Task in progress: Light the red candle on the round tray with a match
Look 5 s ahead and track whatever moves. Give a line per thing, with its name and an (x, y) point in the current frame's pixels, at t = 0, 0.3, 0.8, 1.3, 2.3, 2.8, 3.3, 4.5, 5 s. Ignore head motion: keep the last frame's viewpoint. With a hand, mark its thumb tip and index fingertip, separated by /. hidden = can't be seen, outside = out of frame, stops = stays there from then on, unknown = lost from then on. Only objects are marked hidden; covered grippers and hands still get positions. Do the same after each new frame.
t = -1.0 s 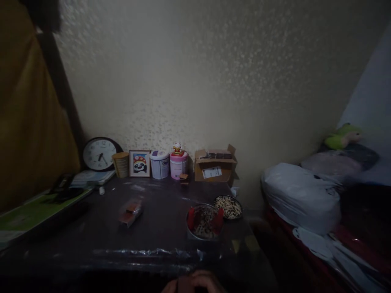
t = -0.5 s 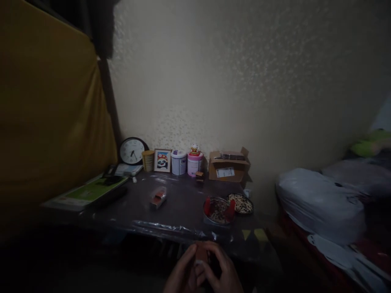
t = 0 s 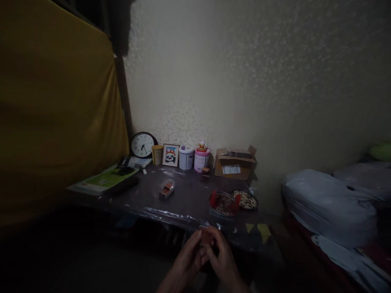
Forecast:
small brown matchbox: (206, 238) (209, 243) (210, 246) (207, 254) (207, 254) (207, 252) (206, 251) (201, 242) (201, 242)
left hand: (201, 233)/(207, 232) (204, 234)/(211, 237) (206, 238)/(214, 239) (207, 242)/(213, 244) (207, 245)/(213, 240) (205, 242)/(213, 238) (205, 241)/(212, 237) (197, 233)/(202, 226) (198, 232)/(202, 226)
right hand: (207, 244)/(205, 231) (216, 233)/(214, 236) (217, 234)/(217, 237) (215, 244)/(210, 247) (217, 245)/(212, 248) (217, 237)/(215, 239) (216, 239)/(214, 243) (208, 249)/(207, 234) (205, 251)/(207, 233)

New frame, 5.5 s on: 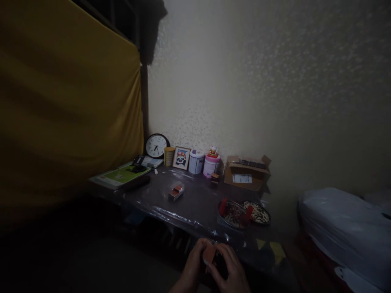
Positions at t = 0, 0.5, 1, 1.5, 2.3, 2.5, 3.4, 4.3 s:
small brown matchbox: (209, 254) (209, 254) (210, 254) (212, 252) (218, 245) (215, 247) (214, 243) (217, 246)
left hand: (207, 243)/(210, 246) (206, 245)/(211, 249) (207, 244)/(212, 250) (209, 241)/(212, 245) (213, 242)/(214, 237) (219, 250)/(216, 243) (216, 246)/(213, 241) (217, 249)/(215, 242)
right hand: (213, 262)/(213, 247) (215, 261)/(214, 247) (217, 260)/(215, 247) (218, 259)/(217, 245) (224, 250)/(222, 240) (222, 250)/(220, 241) (230, 244)/(228, 239) (229, 244)/(227, 243)

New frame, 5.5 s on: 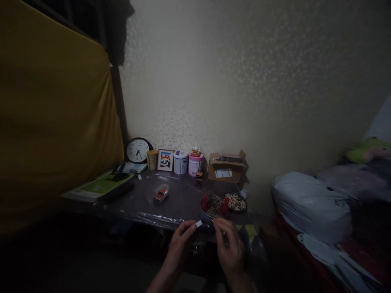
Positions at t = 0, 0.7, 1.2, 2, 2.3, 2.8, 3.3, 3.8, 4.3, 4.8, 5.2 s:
small brown matchbox: (198, 225) (187, 223) (180, 221) (182, 221) (183, 221) (184, 221) (184, 222) stops
wooden matchstick: (211, 219) (219, 216) (218, 212) (217, 206) (213, 199) (209, 195) (209, 194) (208, 195) (207, 194) (209, 194) (211, 194)
left hand: (195, 225)/(197, 224) (185, 222)/(186, 223) (179, 221)/(180, 219) (179, 222)/(178, 221) (180, 222)/(178, 221) (180, 222)/(180, 222) (180, 222)/(180, 222) (180, 222)/(180, 223) (180, 221)/(181, 223) stops
right hand: (215, 228)/(210, 225) (225, 218)/(222, 220) unknown

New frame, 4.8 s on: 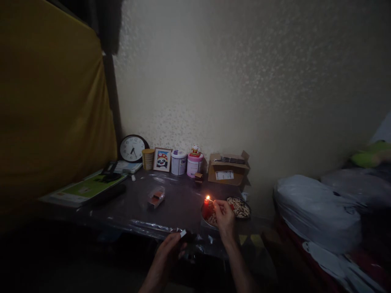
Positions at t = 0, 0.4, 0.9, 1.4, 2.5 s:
wooden matchstick: (211, 200) (214, 200) (254, 210) (249, 218) hidden
left hand: (179, 234)/(180, 235) (179, 235)/(182, 236) (179, 237)/(183, 237) (181, 236)/(185, 237) (184, 237)/(187, 241)
right hand: (216, 203)/(215, 204) (218, 203)/(217, 203) (260, 209)/(263, 213) (253, 218)/(253, 220) (239, 220)/(237, 222)

